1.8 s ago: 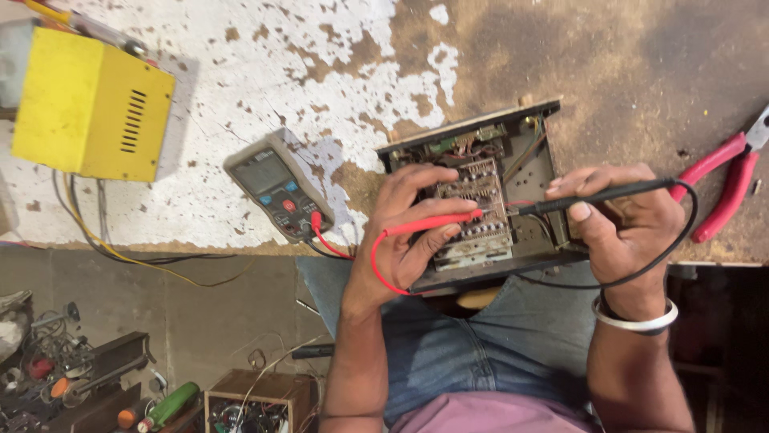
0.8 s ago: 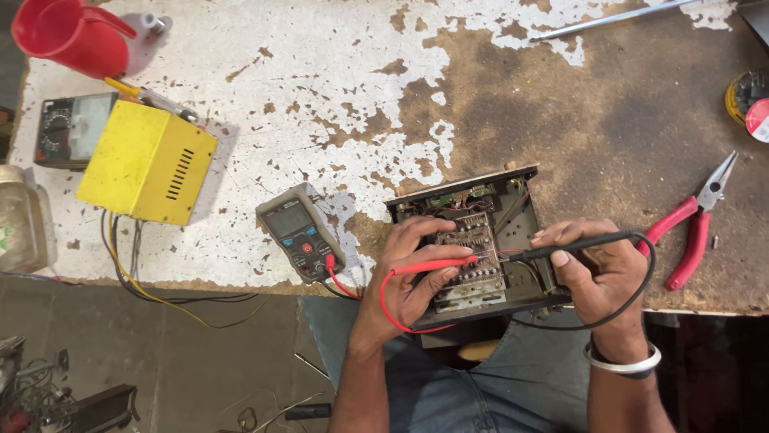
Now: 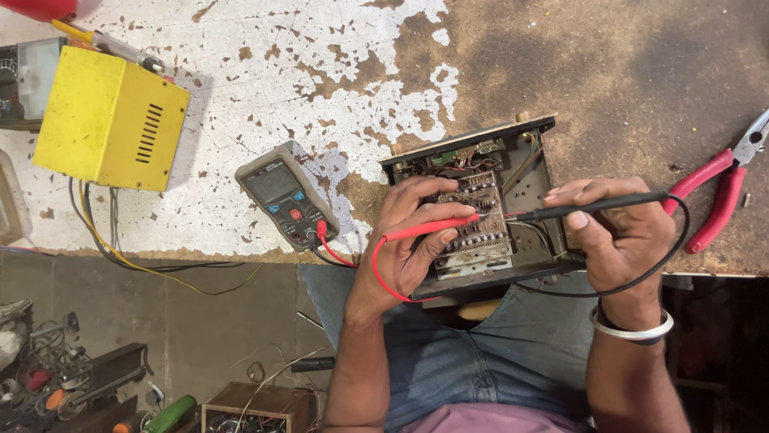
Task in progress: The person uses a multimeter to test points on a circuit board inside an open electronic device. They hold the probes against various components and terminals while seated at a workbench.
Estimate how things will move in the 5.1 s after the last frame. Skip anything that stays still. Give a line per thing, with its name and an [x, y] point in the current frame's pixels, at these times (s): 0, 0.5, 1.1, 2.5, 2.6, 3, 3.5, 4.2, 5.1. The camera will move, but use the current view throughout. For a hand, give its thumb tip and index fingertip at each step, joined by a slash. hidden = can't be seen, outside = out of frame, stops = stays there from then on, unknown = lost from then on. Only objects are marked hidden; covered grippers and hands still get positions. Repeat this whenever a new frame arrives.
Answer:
red multimeter probe: [433, 226] [433, 226] [434, 225] [433, 227] [430, 226] [429, 227] [432, 231] [415, 218] [405, 216]
left hand: [458, 236]/[466, 211] [459, 234]/[467, 213] [460, 233]/[468, 212] [459, 236]/[465, 211] [456, 233]/[463, 211] [456, 235]/[463, 212] [457, 236]/[464, 213] [440, 223]/[449, 207] [431, 216]/[438, 203]
right hand: [570, 209]/[585, 204] [569, 209]/[579, 201] [566, 207]/[575, 195] [568, 210]/[579, 198] [575, 207]/[587, 200] [575, 204]/[589, 198] [573, 203]/[587, 197] [565, 210]/[581, 205] [592, 210]/[573, 199]

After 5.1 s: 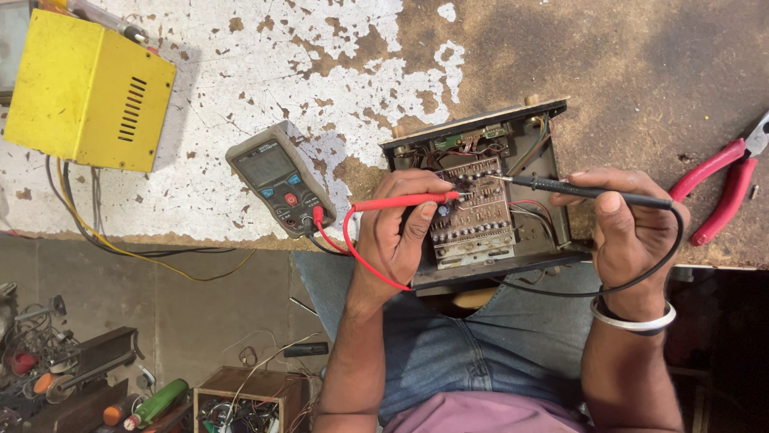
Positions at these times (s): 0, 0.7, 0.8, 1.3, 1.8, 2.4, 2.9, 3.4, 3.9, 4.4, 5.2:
red multimeter probe: [407, 201] [367, 198] [356, 202] [381, 207] [379, 211] [396, 204] [381, 216] [403, 203] [436, 183] [414, 167] [411, 174]
black multimeter probe: [591, 192] [589, 202] [572, 212] [559, 213] [557, 210] [557, 222] [544, 224] [537, 219] [541, 214] [534, 223] [533, 223]
left hand: [435, 201]/[441, 187] [390, 204]/[409, 187] [378, 207]/[397, 189] [410, 216]/[421, 207] [410, 225]/[423, 210] [427, 201]/[431, 195] [412, 216]/[420, 196] [429, 204]/[431, 188] [450, 195]/[444, 187] [448, 186]/[444, 183] [445, 189]/[442, 183]
right hand: [603, 197]/[581, 186] [604, 208]/[577, 196] [586, 224]/[560, 206] [568, 221]/[548, 199] [568, 217]/[547, 199] [561, 226]/[546, 210] [543, 229]/[535, 216] [539, 225]/[529, 210] [542, 220]/[530, 204] [535, 233]/[521, 216] [536, 233]/[523, 214]

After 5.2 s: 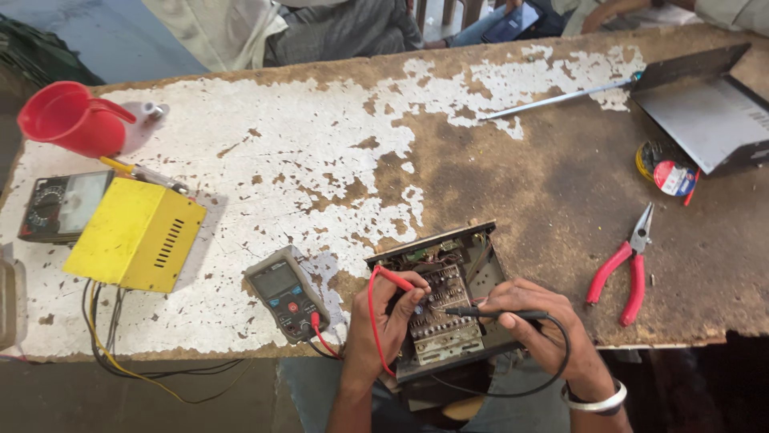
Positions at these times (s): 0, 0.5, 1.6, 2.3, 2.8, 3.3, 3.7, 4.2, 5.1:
red multimeter probe: [395, 279] [397, 281] [380, 290] [382, 290] [382, 289] [391, 290] [388, 286] [389, 281] [395, 283]
black multimeter probe: [495, 313] [500, 313] [513, 320] [513, 319] [515, 318] [513, 317] [509, 313] [498, 308] [497, 311]
left hand: [422, 289]/[420, 285] [422, 291]/[423, 286] [407, 295]/[410, 286] [412, 294]/[414, 286] [412, 295]/[415, 285] [417, 293]/[420, 286] [419, 288]/[424, 286] [415, 288]/[417, 282] [421, 293]/[419, 282]
right hand: [498, 320]/[487, 307] [502, 320]/[490, 308] [515, 330]/[496, 315] [514, 331]/[499, 313] [515, 328]/[500, 313] [516, 327]/[502, 313] [508, 320]/[498, 306] [495, 312]/[488, 299] [497, 315]/[486, 302]

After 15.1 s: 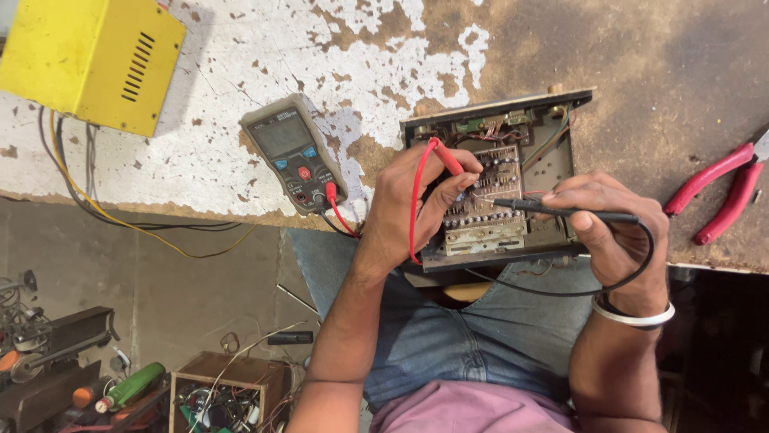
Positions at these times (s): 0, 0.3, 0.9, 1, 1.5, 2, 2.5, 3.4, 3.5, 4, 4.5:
red multimeter probe: [447, 158] [452, 157] [435, 156] [433, 161] [433, 158] [438, 155] [431, 156] [436, 152] [437, 154] [439, 158] [442, 158]
black multimeter probe: [565, 210] [572, 208] [582, 203] [584, 208] [583, 207] [570, 206] [578, 209] [571, 205] [568, 209] [572, 213] [583, 206]
right hand: [568, 218]/[554, 206] [578, 213]/[560, 195] [591, 213]/[565, 191] [593, 215]/[566, 195] [588, 214]/[567, 196] [574, 211]/[555, 193] [580, 214]/[562, 197] [573, 212]/[557, 195] [574, 210]/[558, 194] [574, 217]/[558, 200] [586, 207]/[568, 198]

